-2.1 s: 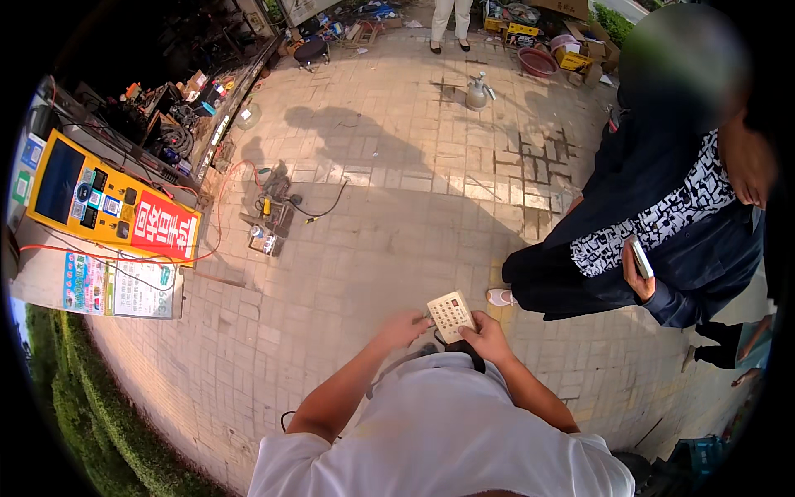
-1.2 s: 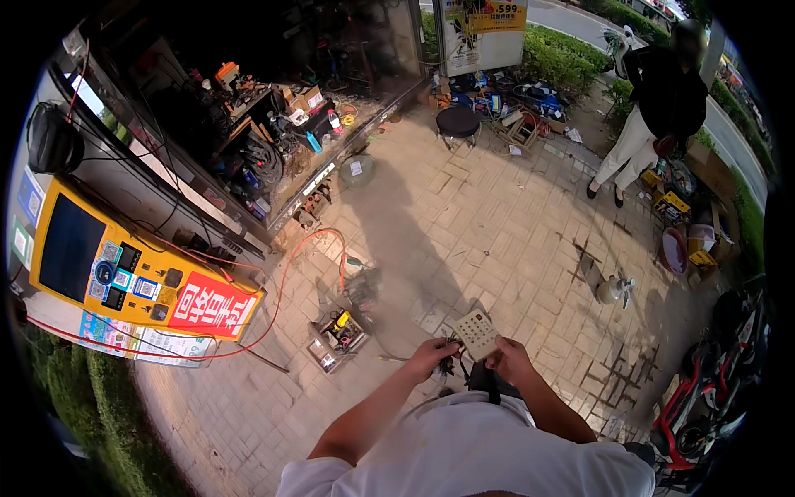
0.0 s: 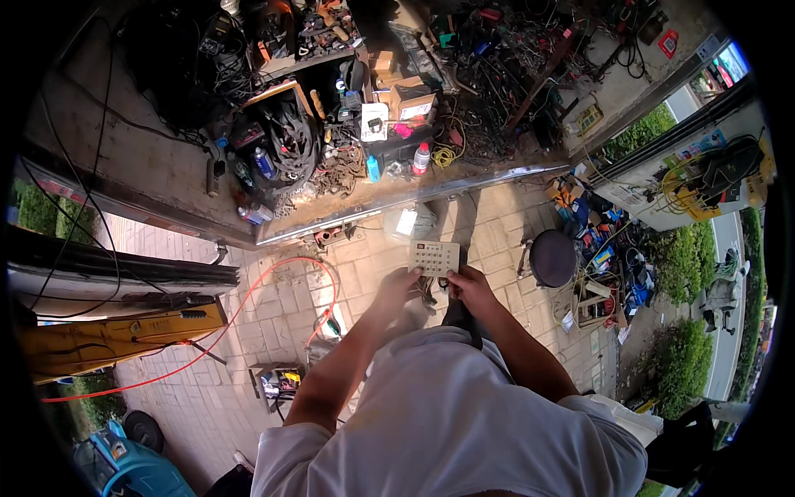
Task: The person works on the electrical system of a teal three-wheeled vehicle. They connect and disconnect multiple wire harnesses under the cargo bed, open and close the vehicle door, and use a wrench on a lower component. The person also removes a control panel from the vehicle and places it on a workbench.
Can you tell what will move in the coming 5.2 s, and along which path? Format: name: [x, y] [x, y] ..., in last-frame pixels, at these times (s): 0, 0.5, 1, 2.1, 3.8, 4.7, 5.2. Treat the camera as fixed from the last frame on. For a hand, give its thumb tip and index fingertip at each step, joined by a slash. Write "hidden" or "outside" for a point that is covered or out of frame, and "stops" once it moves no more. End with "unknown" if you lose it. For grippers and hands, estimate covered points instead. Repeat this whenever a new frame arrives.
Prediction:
beige control panel with buttons: [434, 258] [417, 128] outside hidden hidden hidden hidden
left hand: [420, 271]/[425, 272] [366, 304]/[369, 308] [363, 248]/[366, 252] [503, 280]/[506, 285] [413, 496]/[415, 492] outside outside
right hand: [449, 274]/[447, 280] [431, 133]/[431, 140] outside [473, 158]/[478, 158] [297, 476]/[296, 472] outside outside

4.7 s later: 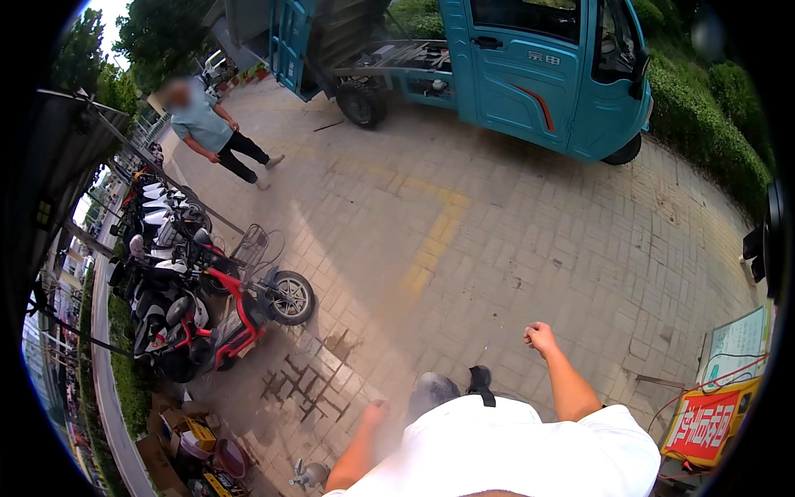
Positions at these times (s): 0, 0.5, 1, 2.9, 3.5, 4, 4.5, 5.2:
left hand: [390, 403]/[389, 402] [389, 326]/[389, 330] [377, 207]/[378, 212] [362, 130]/[366, 130] [358, 143]/[362, 140] [373, 125]/[377, 123] [384, 114]/[389, 113] [380, 116]/[385, 116]
right hand: [529, 331]/[527, 332] [539, 320]/[538, 323] [525, 156]/[528, 156] unknown

